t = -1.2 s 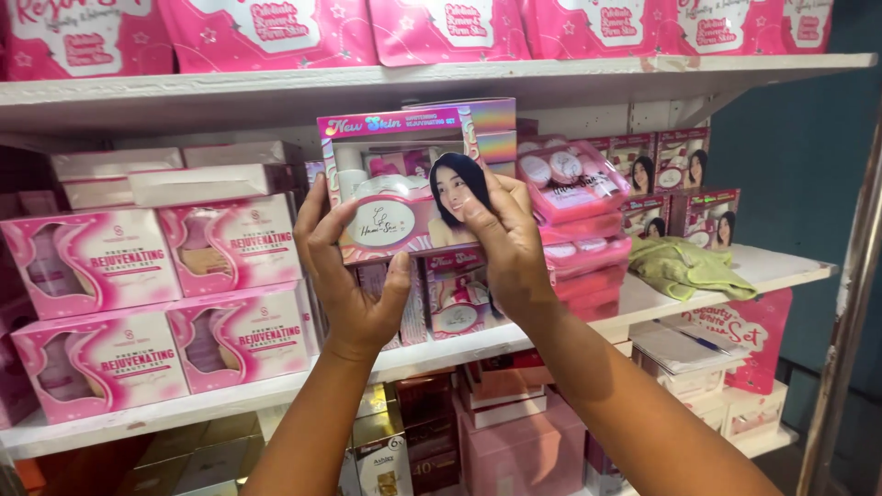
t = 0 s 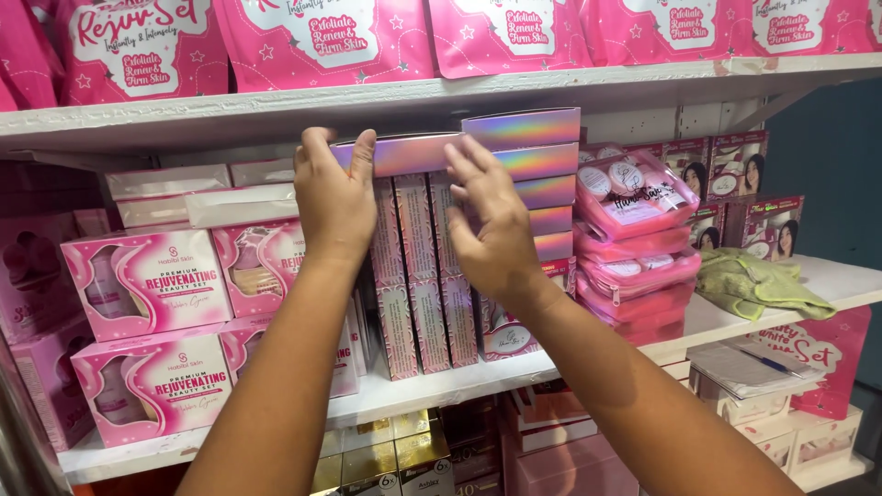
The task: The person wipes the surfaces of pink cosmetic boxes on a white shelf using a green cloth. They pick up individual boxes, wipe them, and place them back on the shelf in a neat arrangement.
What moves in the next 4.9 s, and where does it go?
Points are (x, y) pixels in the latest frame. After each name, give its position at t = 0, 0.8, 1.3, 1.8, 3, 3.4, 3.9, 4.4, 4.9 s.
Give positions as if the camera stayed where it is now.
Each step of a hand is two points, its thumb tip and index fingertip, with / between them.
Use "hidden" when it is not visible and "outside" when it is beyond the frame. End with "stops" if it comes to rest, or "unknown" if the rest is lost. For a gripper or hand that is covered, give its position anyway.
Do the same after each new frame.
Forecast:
pink New Skin cosmetic box: (768, 230) (768, 230) (768, 230) (768, 230) (768, 230) (768, 230) (768, 230) (788, 220) (804, 226)
left hand: (371, 132)/(327, 135) (385, 186)/(372, 164) (404, 190)/(389, 165) (485, 230)/(462, 176) (782, 237)/(759, 186) (747, 232)/(726, 187) (734, 249)/(710, 207) (737, 264)/(696, 226) (734, 264)/(699, 233)
right hand: (456, 207)/(452, 143) (422, 230)/(418, 175) (416, 225)/(415, 176) (490, 253)/(500, 195) (787, 238)/(823, 185) (782, 238)/(802, 192) (742, 236)/(752, 197) (748, 251)/(755, 204) (779, 241)/(773, 215)

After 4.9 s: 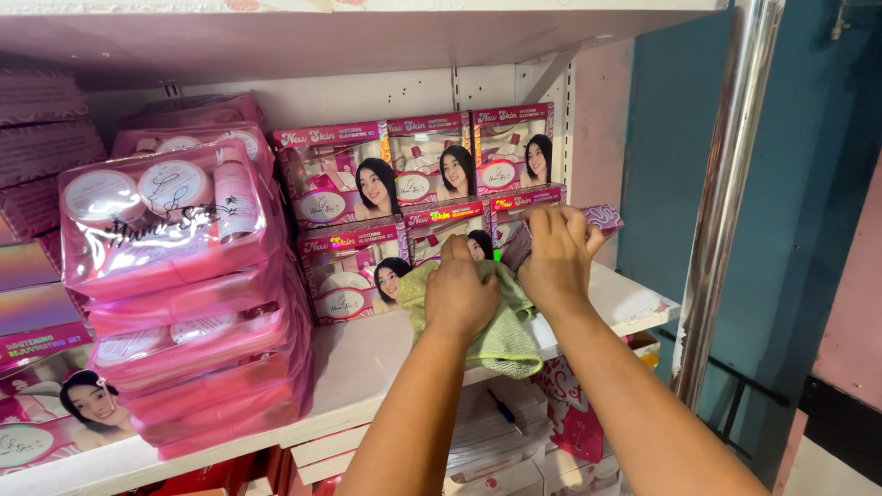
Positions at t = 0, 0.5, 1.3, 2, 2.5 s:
pink New Skin cosmetic box: (562, 231) (524, 233) (462, 188) (423, 271) (422, 257)
green cloth: (493, 322) (493, 322) (490, 336) (521, 257) (448, 300)
left hand: (492, 278)/(458, 236) (509, 269)/(488, 216) (447, 243)/(403, 227) (398, 294)/(375, 290) (405, 301)/(401, 294)
right hand: (540, 250)/(527, 215) (537, 249)/(525, 217) (464, 300)/(466, 246) (515, 240)/(547, 220) (407, 314)/(444, 257)

